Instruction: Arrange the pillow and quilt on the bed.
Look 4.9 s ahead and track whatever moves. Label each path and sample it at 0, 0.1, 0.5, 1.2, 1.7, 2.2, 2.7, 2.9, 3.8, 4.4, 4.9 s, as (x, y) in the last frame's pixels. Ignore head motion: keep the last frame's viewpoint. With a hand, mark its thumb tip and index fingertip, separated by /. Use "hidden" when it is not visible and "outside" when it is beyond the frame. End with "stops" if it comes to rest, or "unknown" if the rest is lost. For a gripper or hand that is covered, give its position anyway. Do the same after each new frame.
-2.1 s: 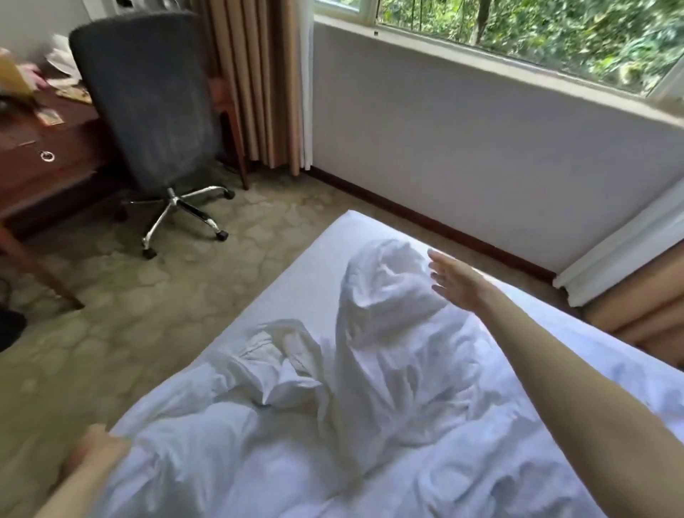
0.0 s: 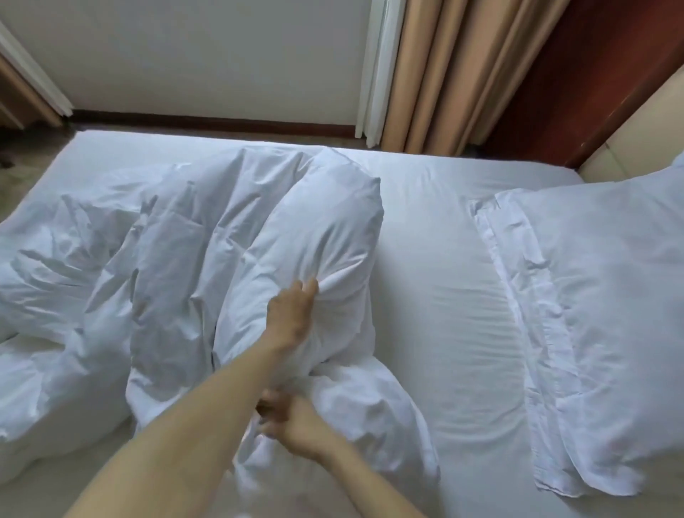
white quilt: (203, 299) (200, 304) (190, 292) (144, 275) (28, 206) (97, 286) (113, 307) (87, 320) (91, 336) (166, 327) (288, 312)
left hand: (295, 307)/(308, 286) (278, 297)/(290, 281) (124, 295)/(135, 287) (69, 331)/(82, 323) outside (181, 367)/(169, 339) (156, 417)/(161, 410) (69, 476)/(84, 475) (180, 349)/(183, 342) unknown

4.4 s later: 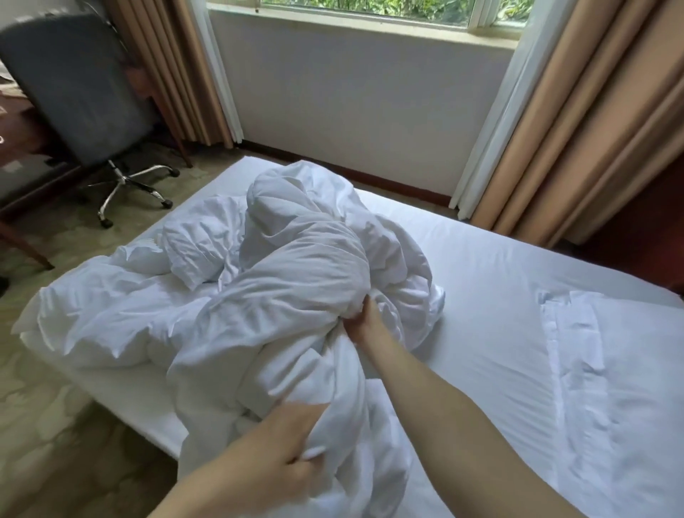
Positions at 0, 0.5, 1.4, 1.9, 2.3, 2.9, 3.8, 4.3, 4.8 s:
white quilt: (279, 280) (355, 281) (387, 315) (430, 272) (474, 247) (385, 313) (387, 385) outside outside

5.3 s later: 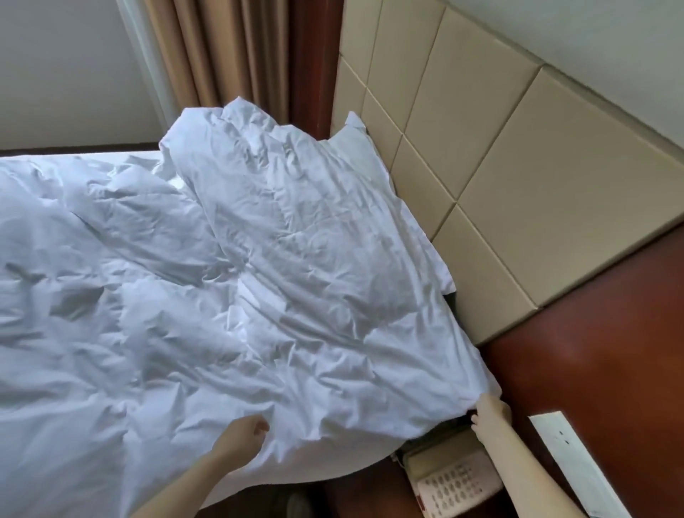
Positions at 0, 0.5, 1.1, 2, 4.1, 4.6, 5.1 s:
white quilt: (214, 310) (163, 295) (163, 295) (163, 295) outside outside outside
left hand: (260, 425)/(268, 425) outside outside outside unknown
right hand: (480, 405)/(478, 410) (242, 383)/(233, 384) outside outside unknown

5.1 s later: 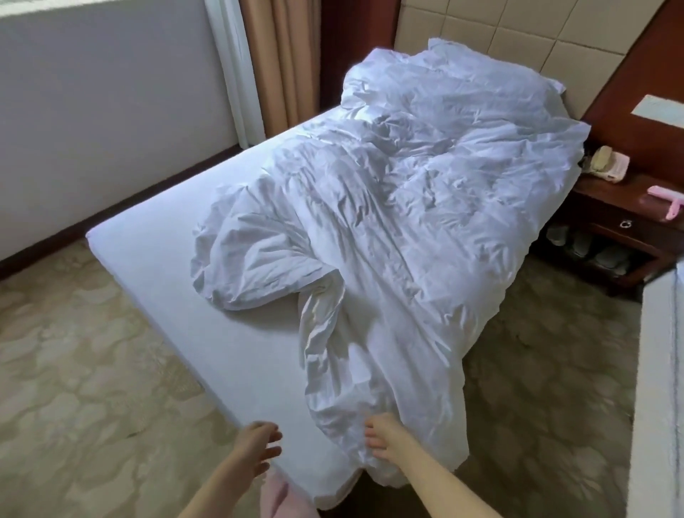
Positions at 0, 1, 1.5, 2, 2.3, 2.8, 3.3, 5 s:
white quilt: (401, 219) (343, 209) (313, 218) (272, 229) (244, 220) (238, 175) (289, 189) (34, 94)
left hand: (275, 429)/(279, 431) (183, 246)/(194, 248) unknown

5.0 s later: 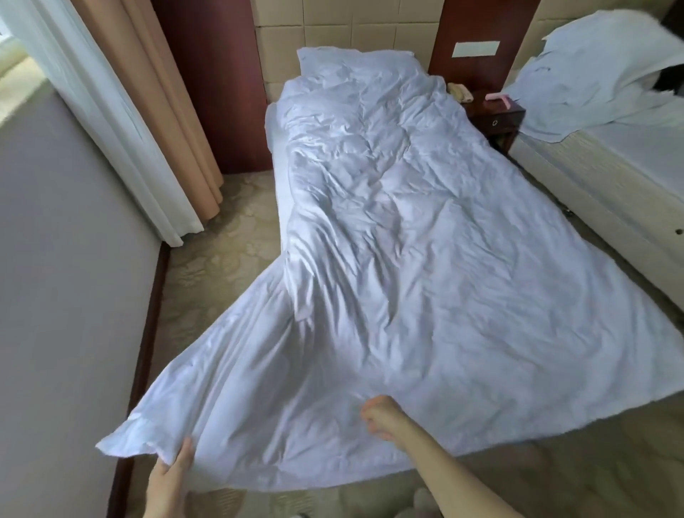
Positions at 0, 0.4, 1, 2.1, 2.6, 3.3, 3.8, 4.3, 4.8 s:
white quilt: (411, 256) (388, 275) (429, 223) (429, 223) (429, 223) (333, 76) (340, 55) (346, 66) (334, 83)
left hand: (199, 435)/(190, 430) (191, 484)/(178, 495) (218, 440)/(226, 432) (212, 188)/(218, 188) (242, 128)/(247, 130) (291, 89)/(292, 95) (301, 104)/(318, 96) (286, 85)/(287, 95) (269, 97)/(266, 105)
right hand: (363, 417)/(358, 417) (335, 445)/(332, 446) (351, 411)/(349, 414) (263, 196)/(260, 191) (276, 132)/(278, 131) (293, 79)/(300, 88) (327, 63)/(324, 69) (337, 68)/(334, 69) (318, 85)/(318, 87)

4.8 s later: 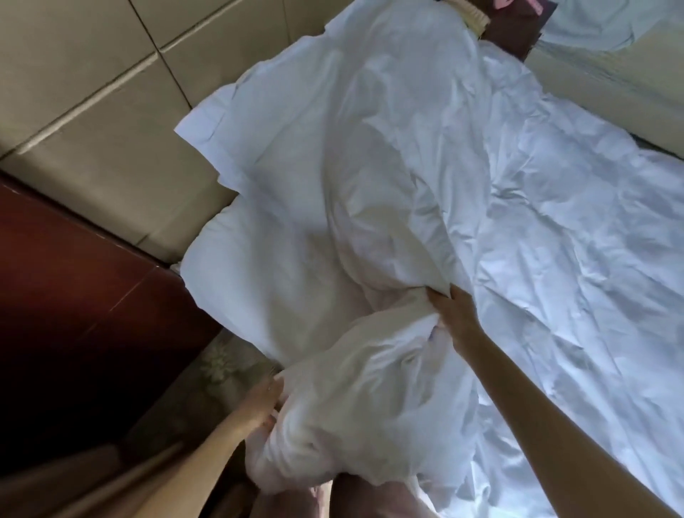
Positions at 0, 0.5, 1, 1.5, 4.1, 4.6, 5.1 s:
white quilt: (481, 267) (488, 280) (487, 323) (456, 375) (474, 480) (520, 328) (520, 328)
left hand: (285, 376)/(287, 392) (353, 369)/(340, 355) (249, 392)/(246, 398) (171, 421)/(153, 406) outside/(129, 510) outside outside
right hand: (426, 286)/(425, 289) (437, 301)/(435, 311) (439, 418)/(433, 417) outside outside outside outside

